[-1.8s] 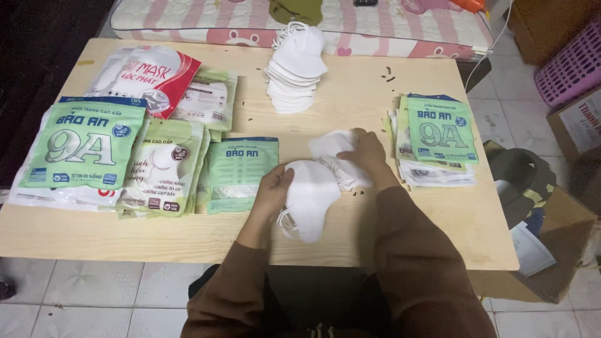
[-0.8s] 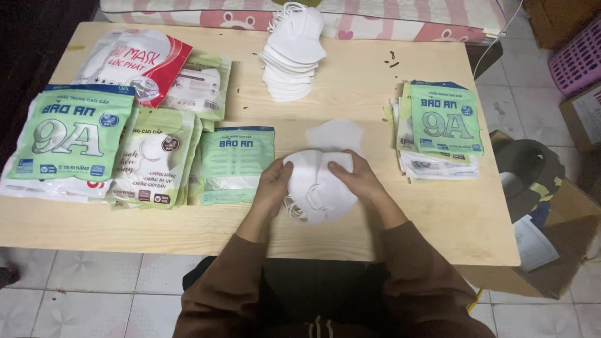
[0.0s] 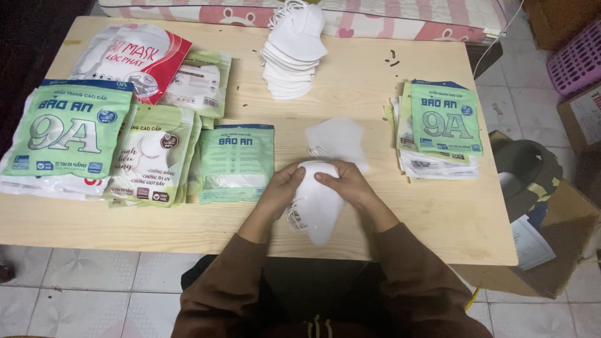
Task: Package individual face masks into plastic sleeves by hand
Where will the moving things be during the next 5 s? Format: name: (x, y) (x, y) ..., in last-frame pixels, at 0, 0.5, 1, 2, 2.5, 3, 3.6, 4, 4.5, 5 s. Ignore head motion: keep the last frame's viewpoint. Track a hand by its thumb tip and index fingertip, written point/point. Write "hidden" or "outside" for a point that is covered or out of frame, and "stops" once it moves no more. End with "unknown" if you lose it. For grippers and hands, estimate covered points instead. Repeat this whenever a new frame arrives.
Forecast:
bundle of white face masks: (316, 199) (303, 184) (306, 188) (303, 187) (300, 190) (311, 187) (308, 191) (294, 179) (301, 187) (300, 187)
white folded face mask: (337, 143) (334, 145) (335, 143) (347, 145) (330, 178) (315, 186) hidden hidden hidden hidden
white folded face mask: hidden hidden hidden hidden (335, 138) (335, 138) (335, 138) (337, 144) (340, 156) (356, 152)
left hand: (304, 169)/(313, 165) (285, 158)/(289, 150) (288, 159)/(293, 151) (284, 158)/(288, 151) (285, 158)/(291, 152) (284, 157)/(295, 151) (293, 172)/(304, 162) (274, 164)/(285, 152) (289, 168)/(295, 157) (289, 170)/(296, 159)
right hand: (311, 172)/(315, 170) (333, 137)/(343, 120) (331, 146)/(349, 119) (355, 141)/(365, 127) (330, 175)/(333, 149) (315, 178)/(321, 156) (332, 162)/(337, 148) (337, 170)/(345, 148) (349, 156)/(364, 139) (374, 140)/(379, 134)

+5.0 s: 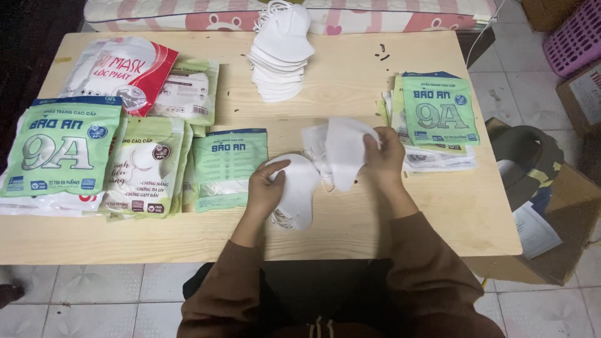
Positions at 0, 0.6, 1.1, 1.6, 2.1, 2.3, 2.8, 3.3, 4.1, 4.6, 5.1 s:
bundle of white face masks: (295, 190) (302, 189) (302, 190) (299, 190) (301, 194) (305, 189) (305, 192) (303, 193) (306, 190) (308, 189) (310, 203)
white folded face mask: (348, 151) (306, 187) hidden hidden hidden hidden hidden hidden hidden hidden hidden
white folded face mask: (316, 150) (316, 150) (335, 149) (344, 148) (308, 184) hidden hidden hidden hidden hidden hidden
white folded face mask: hidden hidden hidden hidden (331, 140) (328, 148) (329, 147) (332, 154) (310, 187) hidden hidden
left hand: (283, 173)/(289, 161) (283, 165)/(287, 161) (281, 165)/(287, 162) (280, 162)/(287, 163) (283, 162)/(290, 163) (286, 164)/(292, 164) (288, 167)/(294, 166) (281, 162)/(290, 166) (289, 166)/(290, 161) (289, 167)/(278, 147) (291, 165)/(298, 161)
right hand: (366, 137)/(371, 131) (338, 152)/(339, 144) (343, 154)/(360, 130) (357, 139)/(362, 132) (323, 161)/(325, 155) (343, 145)/(350, 135) (346, 144)/(354, 131) (348, 142)/(352, 141) (328, 273)/(280, 272) (323, 205)/(310, 184) (327, 186)/(324, 181)

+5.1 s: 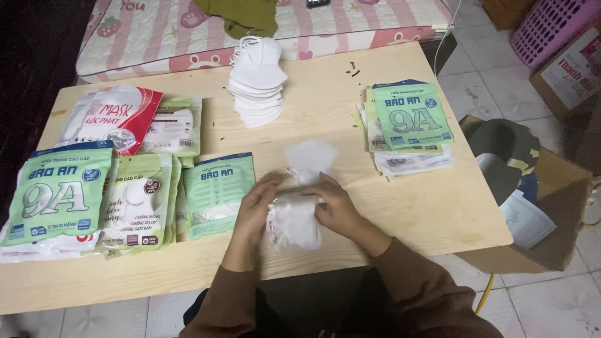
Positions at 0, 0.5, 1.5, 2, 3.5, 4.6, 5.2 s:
bundle of white face masks: (295, 219) (298, 200) (307, 205) (306, 208) (286, 219) stops
left hand: (273, 184)/(280, 180) (252, 182)/(277, 178) (270, 188)/(286, 178) (274, 179)/(295, 180) (262, 181)/(287, 192) (268, 187)/(292, 194) (267, 182)/(292, 194)
right hand: (310, 201)/(307, 196) (301, 210)/(303, 190) (307, 207)/(308, 202) (314, 194)/(303, 185) (297, 223)/(292, 211) (295, 221)/(289, 197) (296, 224)/(289, 207)

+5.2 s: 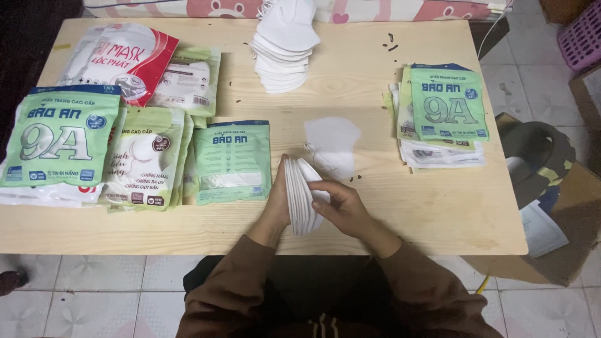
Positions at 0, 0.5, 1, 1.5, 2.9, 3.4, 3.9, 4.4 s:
bundle of white face masks: (302, 194) (303, 194) (304, 193) (304, 193) (306, 192) (307, 191) (309, 192) (326, 161)
left hand: (288, 155)/(311, 171) (287, 158)/(310, 169) (290, 155)/(311, 165) (289, 156)/(308, 165) (292, 157)/(309, 168) (292, 155)/(310, 168) (294, 153)/(304, 167) (304, 174)/(317, 173)
right hand: (314, 203)/(309, 185) (313, 204)/(308, 186) (315, 199)/(307, 186) (319, 194)/(311, 179) (311, 200)/(308, 179) (318, 194)/(309, 179) (316, 197)/(326, 158) (348, 169)/(356, 147)

